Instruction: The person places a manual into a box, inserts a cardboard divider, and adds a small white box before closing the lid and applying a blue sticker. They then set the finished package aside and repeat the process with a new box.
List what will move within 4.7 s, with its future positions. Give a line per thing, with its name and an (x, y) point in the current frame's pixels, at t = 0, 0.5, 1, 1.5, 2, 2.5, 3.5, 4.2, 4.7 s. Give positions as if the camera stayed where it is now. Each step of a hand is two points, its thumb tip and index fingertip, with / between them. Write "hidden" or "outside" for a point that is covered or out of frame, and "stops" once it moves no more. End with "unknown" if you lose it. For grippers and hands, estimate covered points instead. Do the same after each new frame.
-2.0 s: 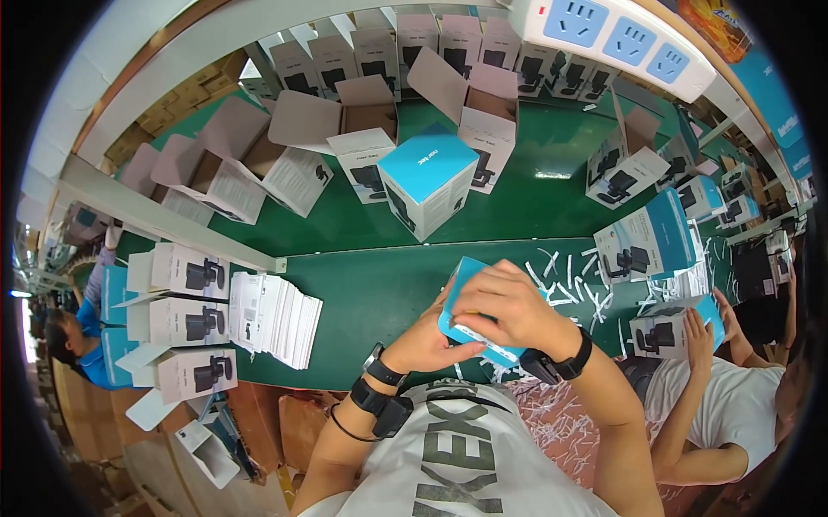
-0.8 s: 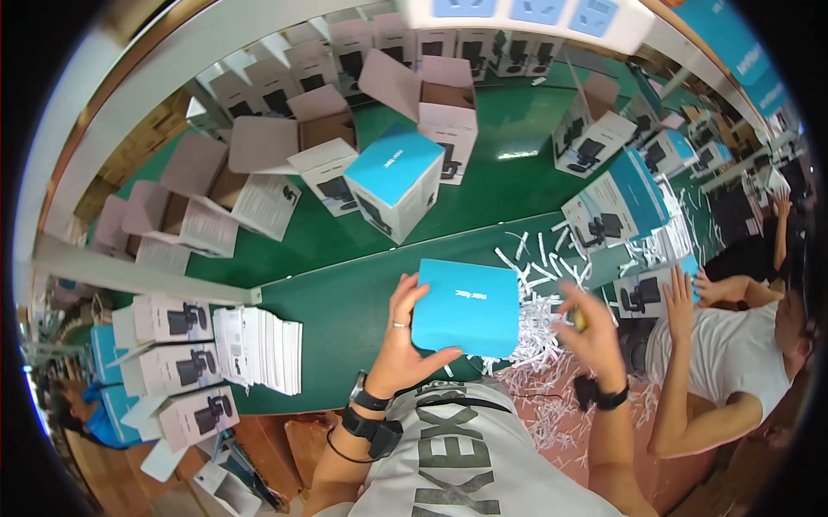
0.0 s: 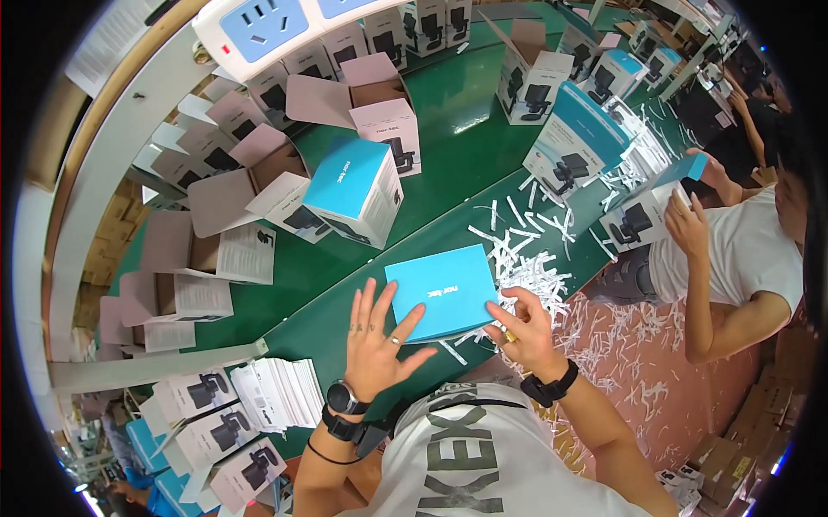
white product box with blue lid: (442, 293) (428, 297) (445, 286) (487, 80) (521, 49) stops
white product box with blue lid: (354, 191) (354, 191) (354, 191) (354, 191) (375, 171) (430, 163) (514, 97) (495, 106) (495, 106)
white product box with blue lid: (386, 119) (386, 119) (386, 119) (386, 119) (386, 119) (386, 119) (386, 119) (442, 274) (425, 299)
left hand: (433, 347)/(428, 303) (459, 341)/(462, 287) (433, 331)/(435, 273) (487, 105)/(461, 82) (379, 196)/(344, 162) (439, 198)/(416, 149) (489, 90)/(481, 57) (397, 340)/(385, 305) (371, 386)/(337, 351)
right hand: (492, 326)/(491, 305) (475, 337)/(469, 323) (499, 319)/(497, 311) (549, 309)/(547, 304) (541, 287)/(537, 284) (551, 296)/(547, 293) (539, 284)/(535, 283) (492, 281)/(496, 244) (491, 328)/(486, 297)

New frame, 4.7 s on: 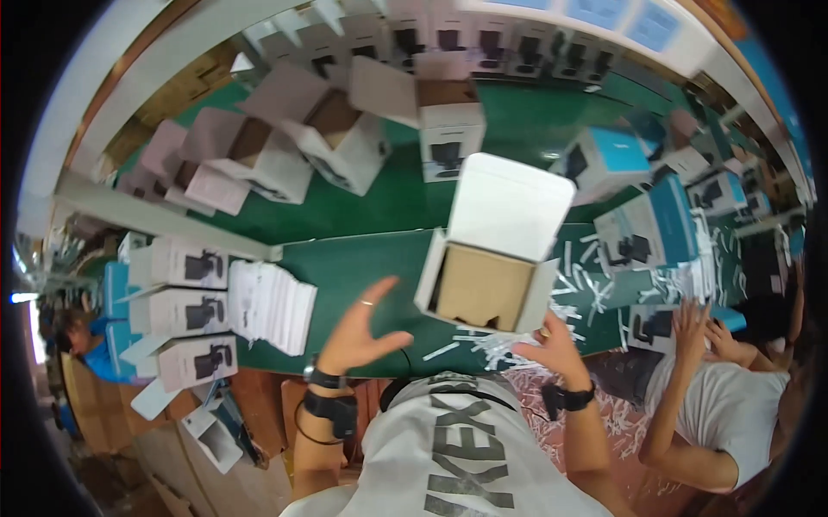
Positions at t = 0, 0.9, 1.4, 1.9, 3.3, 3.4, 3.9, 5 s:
white product box with blue lid: (484, 284) (493, 290) (493, 290) (493, 290) (454, 293) (454, 293) (446, 294) (432, 294)
small yellow hand tool: hidden hidden hidden hidden (526, 286) (526, 286) (521, 288) (423, 269)
white folded paper manual: hidden (235, 274) (419, 258) (443, 257) hidden hidden hidden hidden
left hand: (398, 328)/(387, 283) (246, 305)/(238, 300) (433, 299)/(422, 292) (436, 288)/(424, 262) (464, 346)/(478, 286) (463, 345)/(478, 286) (456, 345)/(471, 287) (449, 340)/(463, 311)
right hand: (517, 340)/(527, 313) (528, 368)/(528, 365) (511, 370)/(510, 365) (507, 356)/(508, 351) (513, 280)/(518, 274) (515, 277)/(520, 272) (506, 279)/(513, 277) (413, 272)/(414, 266)

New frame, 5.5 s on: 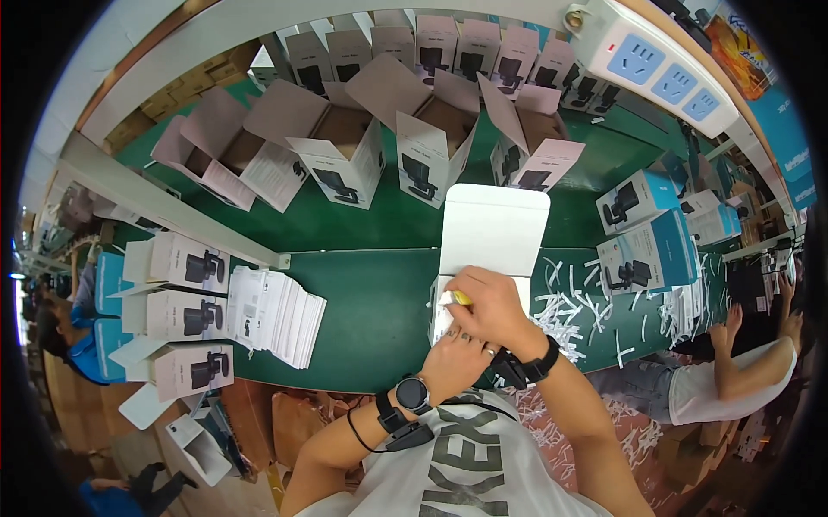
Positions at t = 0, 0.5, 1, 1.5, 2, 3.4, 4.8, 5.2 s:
white product box with blue lid: (479, 308) (470, 313) (465, 325) (460, 326) (459, 331) (444, 332) (428, 320) (431, 318)
small yellow hand tool: (461, 297) (552, 287) (490, 341) (450, 348) (433, 321) (590, 333) hidden hidden
left hand: (481, 357)/(498, 333) (484, 376)/(500, 329) (458, 364)/(460, 335) (454, 368)/(460, 342) (453, 373)/(458, 339) (431, 366)/(423, 312) (427, 372)/(453, 335) (411, 361)/(436, 315)
right hand: (454, 303)/(455, 291) (541, 276)/(537, 253) (477, 352)/(472, 327) (446, 358)/(443, 346) (422, 334)/(421, 319) (560, 322)/(571, 303) (442, 380)/(445, 364) (455, 364)/(452, 355)

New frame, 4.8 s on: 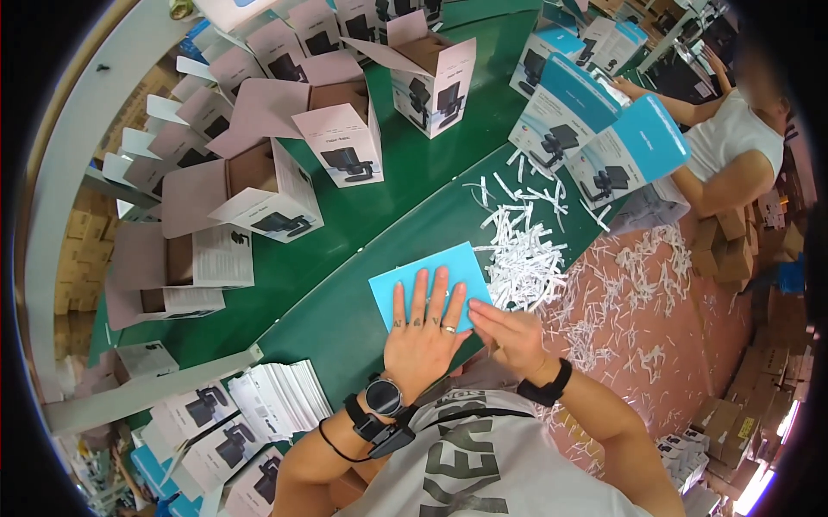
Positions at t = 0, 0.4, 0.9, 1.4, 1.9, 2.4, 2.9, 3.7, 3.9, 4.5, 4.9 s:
white product box with blue lid: (430, 290) (431, 287) (504, 102) (504, 79) stops
white product box with blue lid: (342, 134) (342, 134) (342, 134) (342, 134) (414, 227) (430, 271) (411, 304) stops
white folded paper manual: hidden hidden hidden hidden hidden (250, 414) (231, 417) (374, 341) hidden hidden hidden
left hand: (463, 335)/(461, 286) (443, 336)/(435, 279) (510, 144)/(498, 93) (443, 81)/(440, 63) (370, 287)/(392, 264) (260, 433)/(242, 432) (252, 432)/(256, 434) (389, 356)/(304, 357) (389, 351)/(322, 340) (459, 333)/(435, 278) (457, 332)/(434, 280)
right hand: (481, 332)/(474, 315) (482, 309)/(474, 303) (565, 267)/(560, 264) (555, 267)/(552, 268) (488, 230)/(489, 199) (479, 256)/(479, 232) (521, 292)/(514, 277) (499, 311)/(491, 303) (495, 290)/(487, 277) (458, 246)/(459, 234) (457, 259)/(457, 247)

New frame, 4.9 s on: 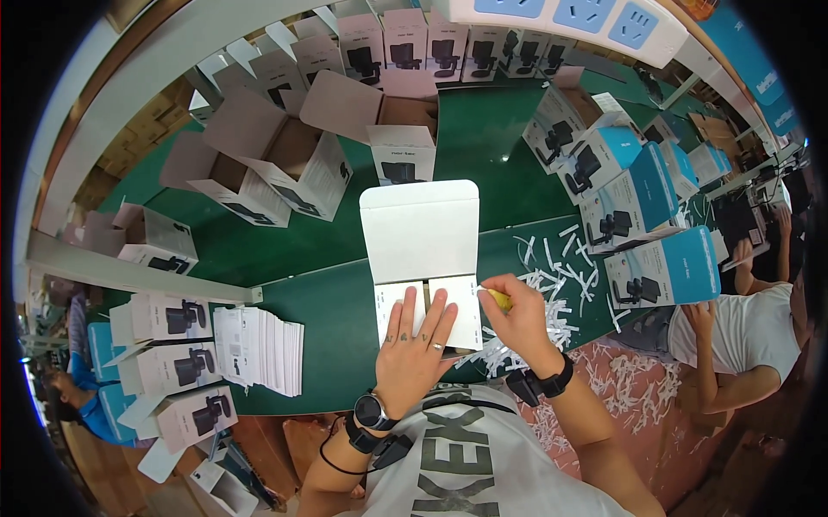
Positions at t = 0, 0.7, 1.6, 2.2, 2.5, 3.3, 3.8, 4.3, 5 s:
white product box with blue lid: (428, 314) (431, 313) (413, 317) (406, 317) (405, 322) (382, 340) (387, 347) (379, 344) (376, 334)
small yellow hand tool: (498, 299) hidden (368, 304) (369, 312) (515, 287) (418, 322) (342, 346) (380, 369) (429, 385)
left hand: (452, 360)/(456, 307) (454, 361)/(454, 311) (432, 370)/(429, 342) (422, 371)/(422, 333) (420, 371)/(415, 323) (381, 383)/(380, 347) (379, 387)/(379, 361) (374, 388)/(374, 364) (351, 380)/(337, 346)
right hand: (483, 299)/(488, 290) (541, 330)/(546, 312) (365, 314)/(359, 305) (382, 314)/(367, 302) (508, 287)/(502, 267) (373, 377)/(357, 364) (337, 359)/(335, 352) (366, 385)/(361, 378) (408, 381)/(408, 355)

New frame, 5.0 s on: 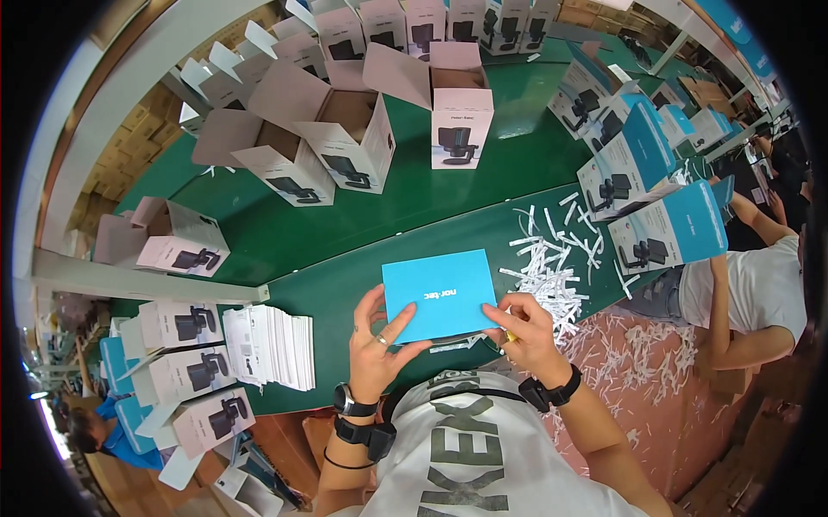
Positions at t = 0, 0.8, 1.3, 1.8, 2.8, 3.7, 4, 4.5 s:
white product box with blue lid: (440, 296) (429, 298) (434, 295) (243, 232) (248, 219) stops
white product box with blue lid: (461, 116) (461, 116) (461, 116) (461, 116) (379, 279) (396, 275) (406, 276) (399, 283)
small yellow hand tool: (508, 335) hidden hidden (533, 154) (426, 309) (463, 283) (471, 277) (475, 248)
left hand: (425, 345)/(413, 308) (455, 345)/(457, 292) (441, 342)/(448, 290) (252, 247)/(217, 220) (235, 352)/(238, 358) (384, 312)/(336, 280) (419, 313)/(374, 265) (449, 320)/(428, 267)
right hand: (484, 336)/(486, 306) (477, 341)/(465, 326) (461, 335)/(462, 320) (517, 145)/(518, 131) (409, 299)/(415, 291) (482, 294)/(484, 272) (446, 280)/(451, 259) (462, 246)/(466, 239)

